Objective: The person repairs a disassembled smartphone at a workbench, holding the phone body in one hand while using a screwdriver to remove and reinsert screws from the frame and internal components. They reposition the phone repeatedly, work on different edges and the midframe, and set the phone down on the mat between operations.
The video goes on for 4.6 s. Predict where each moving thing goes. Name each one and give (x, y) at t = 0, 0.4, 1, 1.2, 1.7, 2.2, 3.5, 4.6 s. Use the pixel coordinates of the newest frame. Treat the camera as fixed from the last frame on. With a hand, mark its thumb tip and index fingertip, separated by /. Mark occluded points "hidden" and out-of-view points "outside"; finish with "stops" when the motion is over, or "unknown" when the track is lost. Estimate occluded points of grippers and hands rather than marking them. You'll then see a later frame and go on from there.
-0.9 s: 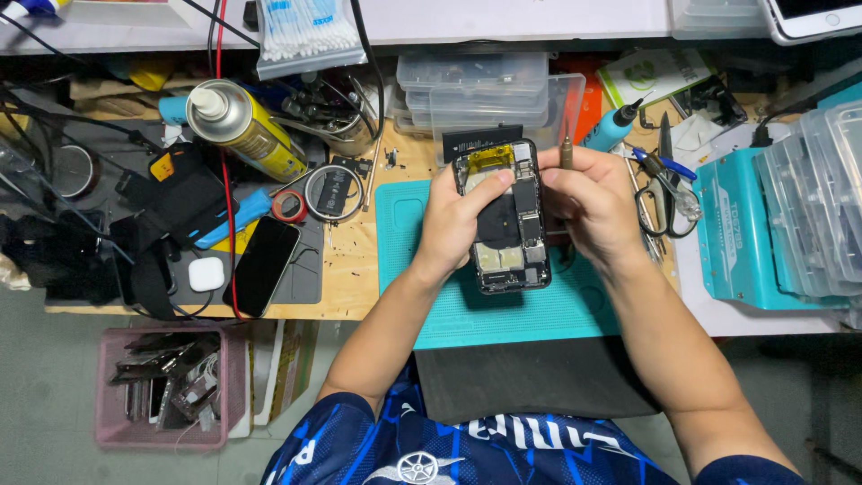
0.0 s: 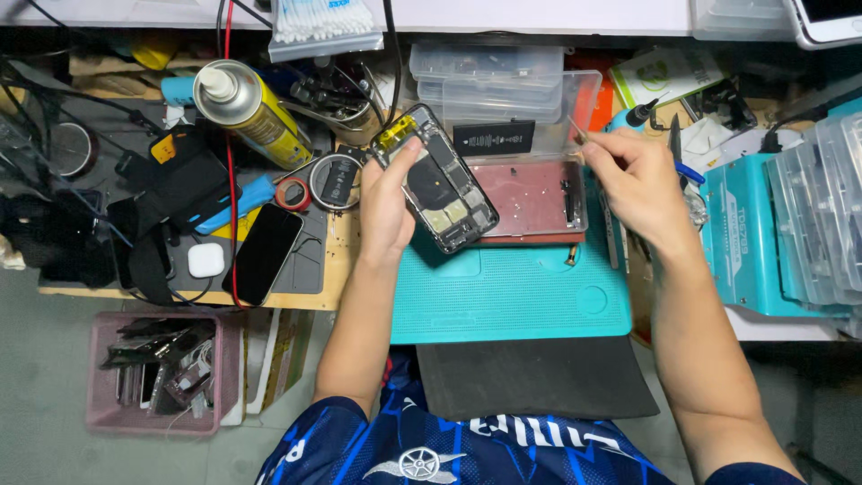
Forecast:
opened smartphone body with yellow tape: (436, 179) (398, 166) (379, 154) (387, 153) (428, 156) (374, 152) (401, 180) (454, 174)
small brass-coloured precision screwdriver: (603, 151) (563, 173) (551, 167) (551, 168) (612, 161) (515, 174) (535, 170) (569, 174)
left hand: (412, 143)/(420, 131) (381, 162)/(387, 147) (373, 167)/(369, 142) (380, 165)/(377, 140) (412, 162)/(418, 137) (363, 163)/(359, 136) (397, 179)/(379, 151) (459, 184)/(467, 162)
right hand: (586, 148)/(579, 138) (551, 177)/(551, 165) (532, 171)/(537, 159) (531, 169)/(535, 158) (596, 158)/(601, 153) (496, 180)/(494, 167) (510, 167)/(508, 163) (571, 165)/(552, 159)

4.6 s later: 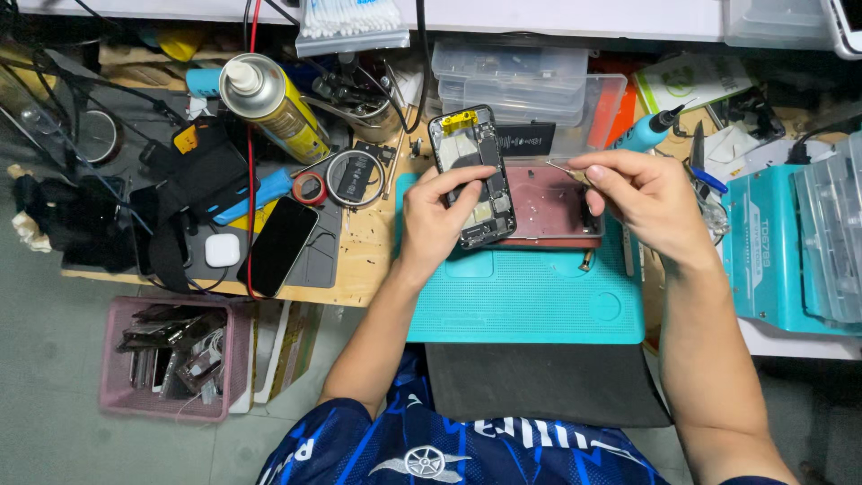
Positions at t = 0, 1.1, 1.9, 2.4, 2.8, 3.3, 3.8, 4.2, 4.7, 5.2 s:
opened smartphone body with yellow tape: (473, 176) (509, 159) (451, 153) (453, 156) (485, 148) (532, 147) (532, 145) (534, 147) (521, 151) (531, 147)
small brass-coloured precision screwdriver: (590, 181) (581, 193) (589, 196) (558, 157) (597, 149) (650, 160) (629, 173) (624, 174) (646, 166) (698, 140)
left hand: (477, 186)/(486, 165) (533, 185)/(531, 168) (468, 168)/(463, 160) (471, 173)/(467, 167) (504, 168)/(498, 160) (555, 175)/(543, 165) (552, 175)/(542, 167) (551, 176)/(543, 168) (535, 175)/(524, 131) (525, 173)/(504, 108)
right hand: (592, 172)/(573, 165) (579, 185)/(562, 180) (591, 195)/(570, 173) (553, 169)/(553, 165) (584, 166)/(582, 160) (614, 173)/(705, 113) (592, 183)/(674, 129) (589, 181)/(660, 131) (606, 172)/(701, 123) (687, 143)/(770, 85)

